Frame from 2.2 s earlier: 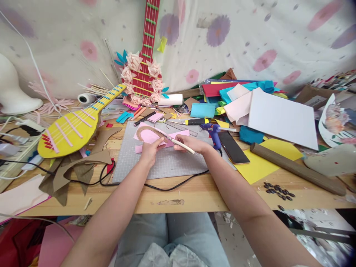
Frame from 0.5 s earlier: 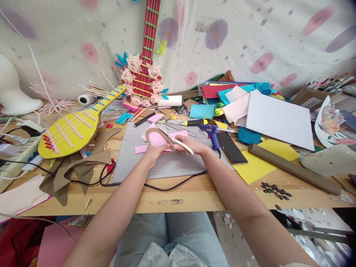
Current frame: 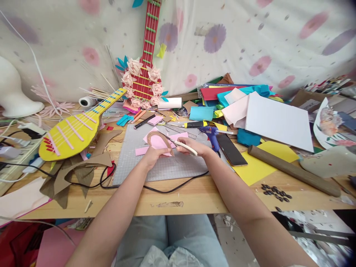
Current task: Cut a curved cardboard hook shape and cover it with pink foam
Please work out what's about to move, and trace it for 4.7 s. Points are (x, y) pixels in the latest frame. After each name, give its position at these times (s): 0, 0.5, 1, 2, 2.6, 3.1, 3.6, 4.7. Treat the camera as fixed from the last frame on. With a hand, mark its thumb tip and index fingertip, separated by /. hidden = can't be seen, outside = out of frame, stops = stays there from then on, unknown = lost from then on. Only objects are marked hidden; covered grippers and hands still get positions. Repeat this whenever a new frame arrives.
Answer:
curved cardboard hook with pink foam backing: (159, 142) (158, 142) (161, 145) (161, 150) (163, 150) (162, 151) (162, 152) (158, 153)
left hand: (171, 150)/(170, 143) (170, 153)/(169, 148) (171, 156)/(169, 148) (162, 138)/(160, 137) (163, 139)/(161, 137) (163, 139)/(161, 139) (164, 140)/(161, 140) (164, 142)/(161, 142)
right hand: (175, 150)/(180, 147) (178, 149)/(182, 148) (178, 149)/(182, 148) (178, 152)/(183, 149) (177, 152)/(183, 149) (180, 152)/(186, 149) (178, 153)/(183, 150) (181, 155)/(187, 150)

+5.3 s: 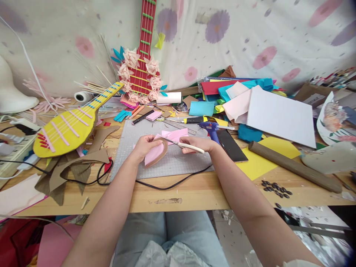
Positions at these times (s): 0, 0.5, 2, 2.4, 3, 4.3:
white-handled scissors: (182, 145) (182, 144) hidden hidden (177, 138) (181, 137)
curved cardboard hook with pink foam backing: (156, 152) (156, 152) (158, 128) (147, 130) (150, 131) (151, 131)
left hand: (164, 142)/(161, 142) (163, 142)/(160, 141) (149, 132)/(148, 132) (161, 135)/(160, 133) (163, 138)/(164, 135) (163, 138)/(163, 136)

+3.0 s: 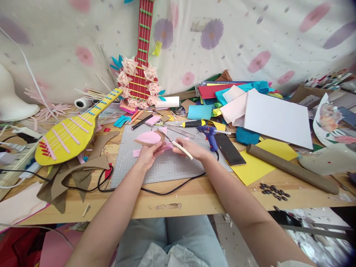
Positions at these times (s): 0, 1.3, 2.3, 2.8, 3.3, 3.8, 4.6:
white-handled scissors: (176, 144) (179, 142) (185, 135) (174, 138) (179, 137) (175, 144) (179, 137)
curved cardboard hook with pink foam backing: (150, 137) (151, 137) (147, 126) (165, 134) (169, 137) (168, 153) (164, 149)
curved pink foam offcut: hidden hidden (157, 121) (156, 175) stops
left hand: (162, 143)/(163, 141) (162, 144)/(162, 142) (148, 136)/(150, 142) (162, 146)/(159, 153) (152, 149)/(155, 142) (163, 149)/(162, 147) (157, 143)/(160, 144)
right hand: (170, 151)/(177, 148) (174, 147)/(180, 146) (179, 136)/(184, 135) (169, 145)/(177, 139) (173, 144)/(180, 140) (174, 155)/(175, 147) (175, 145)/(179, 140)

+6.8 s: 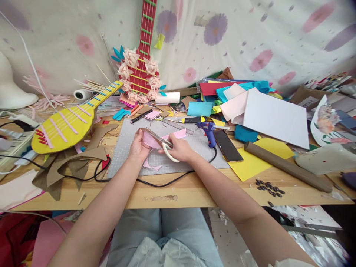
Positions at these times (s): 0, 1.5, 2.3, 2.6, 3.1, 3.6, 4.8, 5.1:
white-handled scissors: (165, 144) (167, 143) (172, 136) (171, 135) (168, 142) (168, 142) (187, 129) (187, 129)
curved cardboard hook with pink foam backing: (151, 139) (150, 139) (159, 143) (157, 141) (144, 134) (145, 135) (168, 130) (168, 130)
left hand: (142, 130)/(142, 130) (142, 129)/(141, 130) (156, 132)/(154, 131) (164, 138)/(160, 134) (144, 129)/(141, 127) (143, 130)/(140, 128) (156, 133)/(153, 128) (156, 134)/(155, 128)
right hand: (160, 151)/(168, 144) (162, 148)/(171, 143) (165, 144)/(172, 138) (166, 141)/(172, 136) (164, 150)/(170, 144) (164, 149)/(171, 144) (172, 136)/(174, 131) (174, 136)/(175, 132)

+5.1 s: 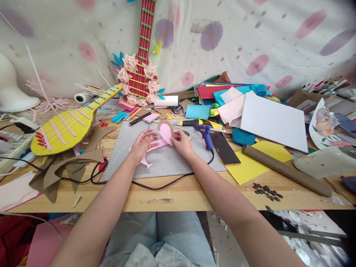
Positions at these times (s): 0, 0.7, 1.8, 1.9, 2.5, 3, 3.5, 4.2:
white-handled scissors: (184, 132) (184, 132) (184, 132) (184, 132) (184, 132) (159, 134) (167, 134) (163, 143)
curved cardboard hook with pink foam backing: (166, 133) (169, 132) (161, 148) (161, 147) (161, 138) (142, 124) (137, 130) (142, 131)
long pink foam strip: (157, 144) (159, 142) (113, 141) stops
curved pink foam offcut: (146, 163) (148, 162) (96, 162) stops
left hand: (153, 137)/(152, 131) (154, 148)/(154, 142) (155, 141)/(154, 137) (156, 144)/(156, 142) (156, 144)/(156, 142) (147, 136)/(147, 132) (147, 136)/(147, 132) (151, 139)/(151, 134)
right hand: (171, 139)/(172, 135) (177, 135)/(180, 129) (166, 142)/(167, 140) (166, 141)/(167, 139) (175, 131)/(176, 129) (164, 138)/(163, 134) (168, 142)/(171, 140) (163, 149)/(168, 150)

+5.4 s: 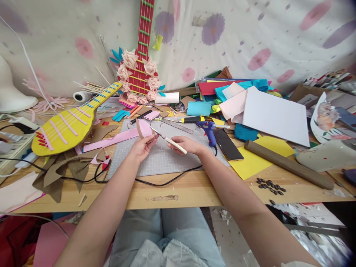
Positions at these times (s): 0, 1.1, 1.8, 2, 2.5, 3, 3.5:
white-handled scissors: (169, 140) (176, 140) stops
curved cardboard hook with pink foam backing: (144, 129) (147, 123) (159, 131) stops
left hand: (154, 136)/(154, 132) (153, 135)/(146, 131) (155, 139)/(153, 125) (155, 139)/(153, 124) (155, 138)/(150, 124) (154, 137)/(148, 128) (156, 137)/(149, 129)
right hand: (167, 146)/(172, 148) (176, 147)/(180, 148) (180, 151)/(185, 151) (180, 151)/(184, 151) (179, 150)/(183, 151) (178, 150)/(184, 150) (178, 150)/(186, 149)

